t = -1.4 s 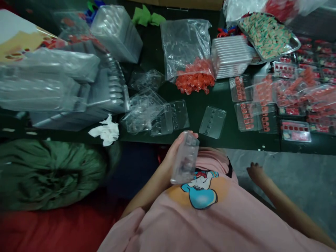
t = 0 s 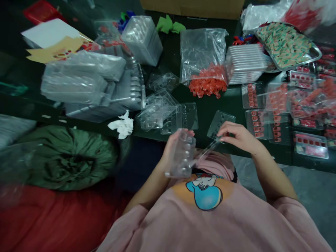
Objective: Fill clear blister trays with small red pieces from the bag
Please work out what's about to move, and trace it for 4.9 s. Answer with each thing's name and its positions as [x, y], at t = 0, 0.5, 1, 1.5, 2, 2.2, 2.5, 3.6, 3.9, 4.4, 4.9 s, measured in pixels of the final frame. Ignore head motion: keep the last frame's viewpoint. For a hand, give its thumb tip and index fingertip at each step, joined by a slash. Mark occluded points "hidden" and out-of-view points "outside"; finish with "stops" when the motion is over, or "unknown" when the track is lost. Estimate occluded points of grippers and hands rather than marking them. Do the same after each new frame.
stack of clear blister trays: [181, 154] [176, 156] [189, 160] [190, 161] [190, 162] [183, 158] [161, 155] [184, 162] stops
clear blister tray: [206, 152] [207, 122] [199, 117] stops
clear blister tray: hidden hidden hidden hidden hidden [201, 149] [194, 129] [184, 118] stops
left hand: [180, 132]/[186, 131] [173, 133]/[180, 133] [191, 136]/[197, 135] [194, 138]/[199, 137] [194, 139]/[200, 139] [180, 135]/[187, 134] [151, 133]/[160, 132] [187, 137]/[193, 136] [187, 136]/[194, 136] [188, 135]/[194, 135] [189, 138]/[194, 139]
right hand: [220, 140]/[218, 137] [219, 108]/[214, 110] [196, 140]/[193, 136] [197, 139]/[195, 137] [199, 143]/[201, 138] [206, 140]/[203, 136] [213, 117]/[212, 119] [190, 138]/[190, 137] [190, 139]/[189, 136] [190, 139]/[190, 136] [191, 142]/[193, 137]

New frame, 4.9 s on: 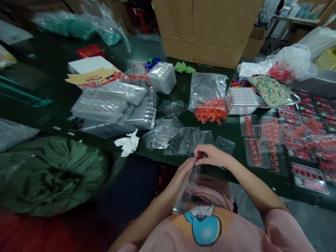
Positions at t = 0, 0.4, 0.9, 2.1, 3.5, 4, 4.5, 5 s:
stack of clear blister trays: [187, 187] [178, 185] [160, 183] [187, 189] [189, 190] stops
clear blister tray: hidden [193, 177] [195, 144] [188, 140] stops
left hand: [195, 161]/[199, 162] [179, 157]/[185, 157] [156, 159]/[162, 157] [191, 160]/[197, 161] [195, 169]/[191, 176] [193, 167]/[188, 174] [193, 168]/[191, 173] [194, 170]/[190, 177]
right hand: [195, 165]/[198, 160] [200, 167]/[199, 164] [211, 134]/[211, 136] [194, 162]/[193, 160] [197, 165]/[198, 161] stops

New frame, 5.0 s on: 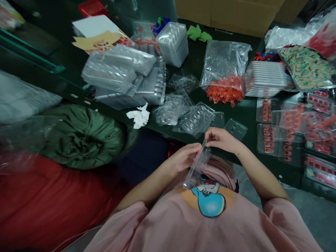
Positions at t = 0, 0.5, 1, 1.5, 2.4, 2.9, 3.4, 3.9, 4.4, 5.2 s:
stack of clear blister trays: [196, 166] [189, 163] [169, 150] [172, 146] [188, 159] [190, 160] [183, 159] [165, 146] [173, 147] [192, 165]
clear blister tray: hidden [198, 151] [194, 89] [177, 79] [181, 76] [181, 76] [181, 76] [181, 76] hidden hidden
clear blister tray: hidden hidden hidden hidden hidden hidden [191, 151] [183, 93] [179, 80] [179, 80]
left hand: [202, 147]/[197, 153] [194, 142]/[188, 148] [159, 134]/[155, 144] [163, 130]/[163, 138] [186, 143]/[184, 151] [190, 144]/[186, 153] [183, 140]/[180, 149] [149, 131]/[153, 136] [164, 133]/[166, 141] [163, 130]/[159, 127]
right hand: [206, 146]/[207, 141] [209, 145]/[210, 141] [215, 87]/[214, 88] [190, 87]/[185, 82] [189, 138]/[187, 135] [191, 139]/[191, 137] [198, 138]/[197, 135] [203, 81]/[200, 81] [176, 111]/[170, 106] [190, 155]/[186, 149]

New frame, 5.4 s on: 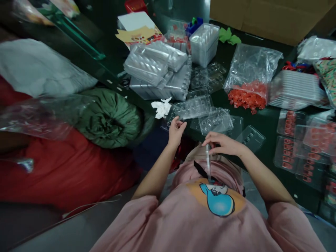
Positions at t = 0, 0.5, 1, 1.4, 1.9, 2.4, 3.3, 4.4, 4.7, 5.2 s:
clear blister tray: [192, 109] [191, 108] [201, 83] [207, 84] stops
left hand: [185, 124]/[179, 118] [184, 123]/[186, 124] [206, 100]/[207, 101] [213, 150]/[211, 153] [213, 150]/[209, 152] [212, 150]/[210, 151] [211, 150]/[208, 153] [212, 150]/[209, 153] [212, 151]/[208, 155] [210, 149]/[207, 154]
right hand: [207, 155]/[202, 148] [212, 149]/[207, 142] [213, 148]/[208, 141] [213, 151]/[208, 141] [212, 152]/[208, 141] [212, 152]/[207, 140] [212, 153]/[207, 142] [213, 154]/[207, 142] [211, 155]/[206, 143] [207, 156]/[204, 143]

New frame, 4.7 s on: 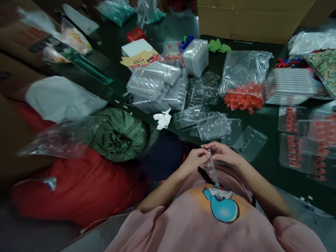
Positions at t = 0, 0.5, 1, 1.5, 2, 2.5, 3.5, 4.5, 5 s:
stack of clear blister trays: [213, 169] [214, 169] [211, 162] [213, 161] [212, 160] [241, 134] [248, 135] [263, 161] [257, 148]
clear blister tray: hidden hidden hidden hidden hidden [197, 126] [203, 87] [206, 91] [206, 91]
clear blister tray: [250, 143] [250, 143] [250, 143] [250, 143] [250, 143] hidden hidden [243, 141] [236, 135]
left hand: [212, 156]/[209, 160] [209, 154]/[208, 159] [211, 152]/[207, 154] [211, 151]/[209, 151] [209, 148]/[206, 150] [180, 130]/[178, 133] [208, 85]/[205, 87] [243, 151]/[249, 141] [238, 144]/[241, 135]
right hand: [211, 159]/[206, 149] [207, 161]/[204, 149] [207, 157]/[203, 144] [208, 154]/[203, 143] [208, 150]/[204, 141] [254, 121]/[251, 118] [267, 124]/[266, 123] [285, 154]/[281, 152] [275, 143]/[269, 136]

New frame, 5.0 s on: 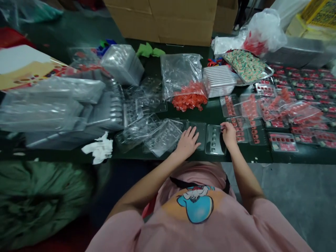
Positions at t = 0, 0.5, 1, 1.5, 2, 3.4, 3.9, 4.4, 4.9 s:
stack of clear blister trays: [215, 139] [211, 136] stops
clear blister tray: [164, 137] [164, 137] [165, 131] [167, 127] stops
small red piece: hidden hidden hidden [203, 106] [209, 121] stops
small red piece: hidden hidden hidden hidden hidden hidden [206, 101] [203, 109] [210, 112]
left hand: [199, 143]/[199, 134] [189, 152]/[193, 145] [175, 135]/[173, 125] [182, 120]/[179, 111] [212, 121]/[209, 121] [209, 124]/[212, 125] [208, 124]/[211, 124] [203, 108]/[201, 106] [210, 113]/[208, 111]
right hand: [226, 130]/[220, 126] [222, 127]/[215, 123] [213, 118]/[208, 116] [204, 110]/[201, 106] [211, 125]/[210, 121] [222, 136]/[219, 138] [208, 105]/[204, 102] [206, 109]/[203, 107] [212, 113]/[210, 110]

